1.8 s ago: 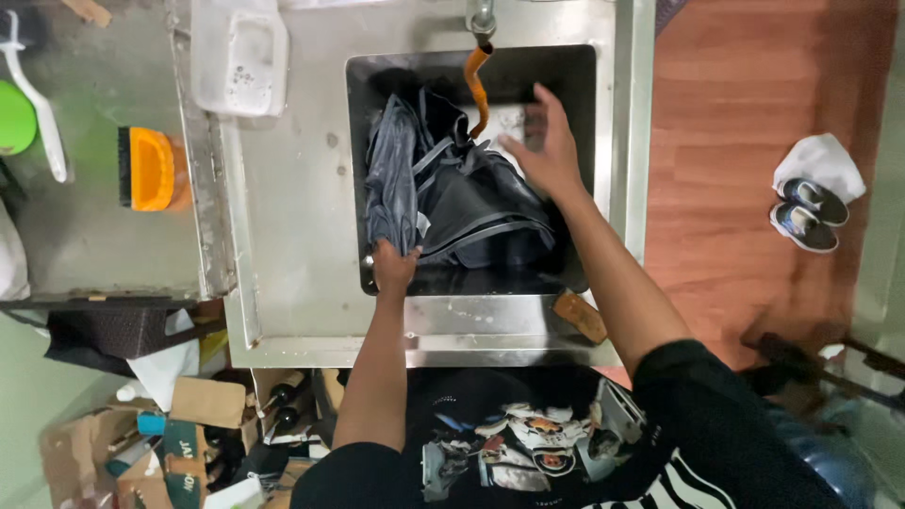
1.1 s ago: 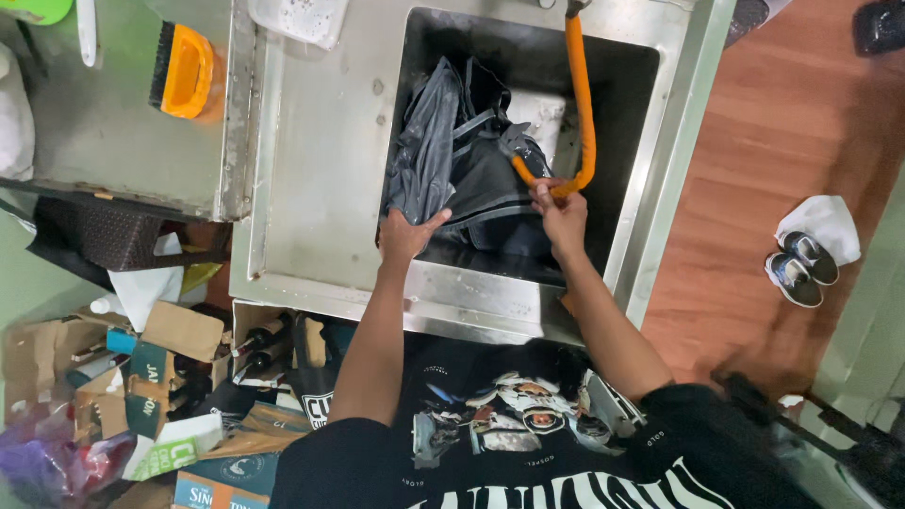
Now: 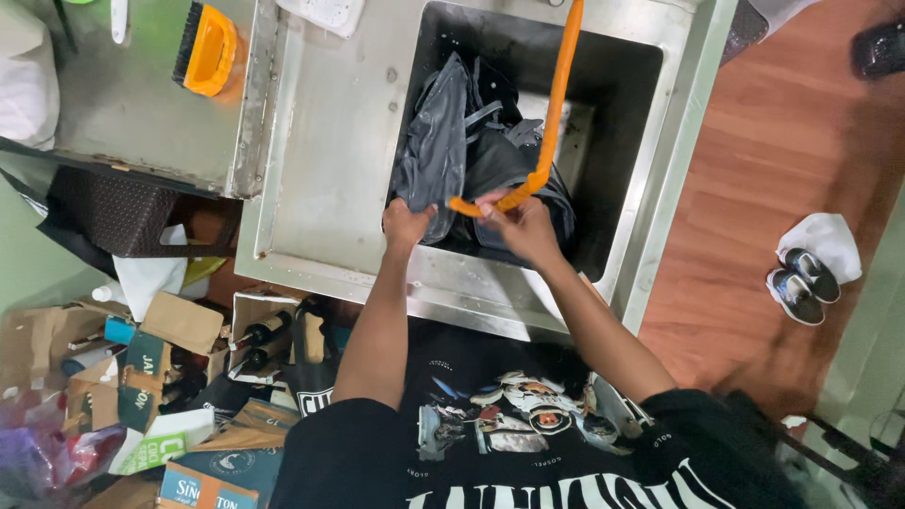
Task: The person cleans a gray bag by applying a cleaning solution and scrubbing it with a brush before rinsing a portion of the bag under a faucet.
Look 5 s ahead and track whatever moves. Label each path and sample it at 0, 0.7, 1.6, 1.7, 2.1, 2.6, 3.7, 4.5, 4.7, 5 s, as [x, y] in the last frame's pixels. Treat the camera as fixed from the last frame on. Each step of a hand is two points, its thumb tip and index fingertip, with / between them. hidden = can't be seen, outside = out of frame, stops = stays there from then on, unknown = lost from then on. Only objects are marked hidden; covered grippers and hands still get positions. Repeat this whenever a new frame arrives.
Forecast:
orange hose: [553, 127] [551, 120] [562, 116] [561, 115] [534, 128] [534, 136] [550, 106] [564, 110] [563, 109] [569, 106]
left hand: [433, 206]/[410, 210] [433, 199]/[415, 208] [437, 202]/[416, 209] [437, 202]/[416, 209] [434, 219]/[418, 211] [431, 221]/[418, 205] [451, 220]/[423, 220] [429, 222]/[429, 219] stops
right hand: [480, 201]/[479, 197] [476, 188]/[474, 182] [497, 175]/[497, 171] [498, 172]/[498, 169] [475, 224]/[481, 210] [470, 218]/[477, 207] [453, 186]/[458, 182] [473, 183]/[479, 179] [481, 184]/[485, 181] [493, 175]/[497, 172]

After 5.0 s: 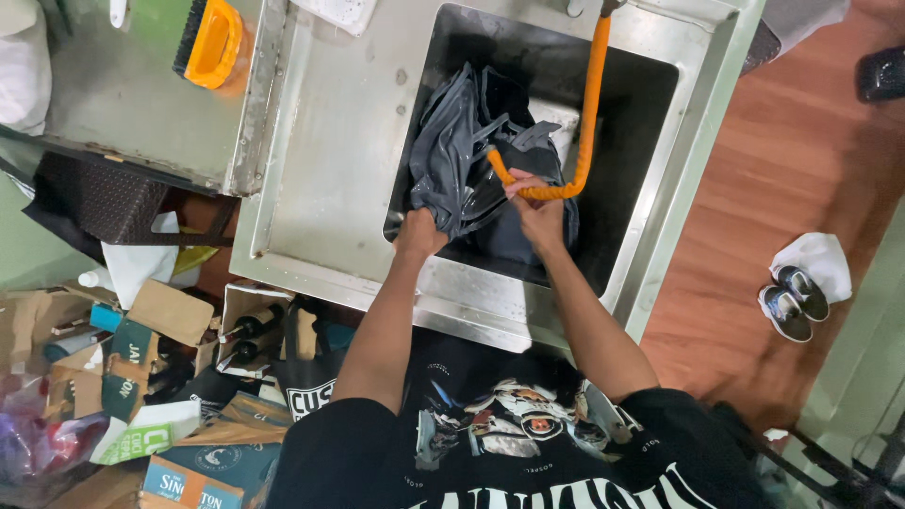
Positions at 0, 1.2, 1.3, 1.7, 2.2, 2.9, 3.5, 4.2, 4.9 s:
orange hose: [588, 127] [583, 141] [584, 139] [579, 144] [570, 146] [570, 146] [623, 134] [634, 146] [575, 155]
left hand: [436, 233]/[434, 229] [451, 235]/[433, 226] stops
right hand: [505, 190]/[509, 188] [482, 213]/[487, 209] [485, 209]/[491, 206] [477, 228]/[485, 217] [481, 242]/[485, 228] [478, 239]/[482, 226] [568, 224]/[572, 214] [596, 229]/[596, 219] [525, 229]/[529, 216]

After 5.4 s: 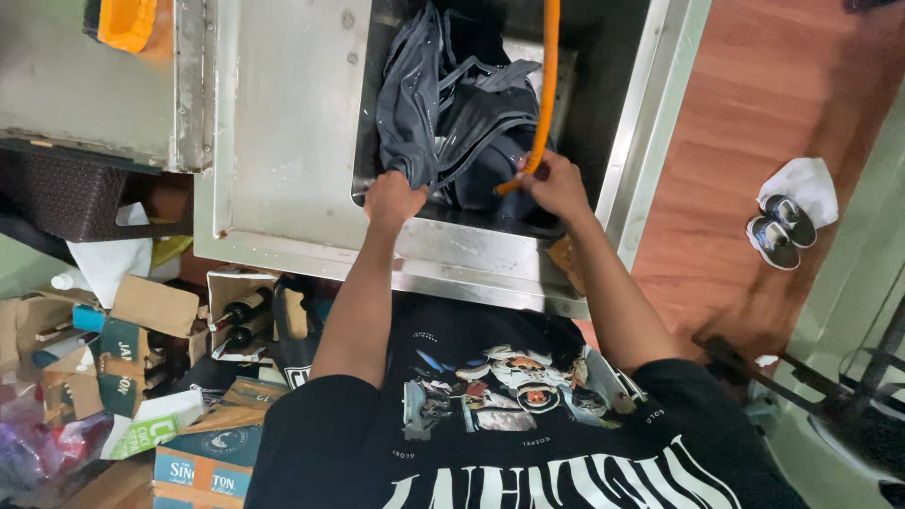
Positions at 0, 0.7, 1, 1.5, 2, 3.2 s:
gray and black bag: [458, 122] [386, 162] [398, 171] [369, 133] [311, 166] [341, 177]
orange hose: [549, 88] [504, 3] stops
left hand: [428, 191]/[402, 191] [259, 238]/[238, 225] [283, 262]/[271, 257] [273, 166]/[252, 150] [129, 206]/[114, 201] [339, 106]/[321, 101]
right hand: [518, 178]/[522, 164] [466, 189]/[485, 162] [424, 274]/[419, 178] [435, 173]/[443, 168] [297, 266]/[305, 261] [312, 262]/[321, 255]

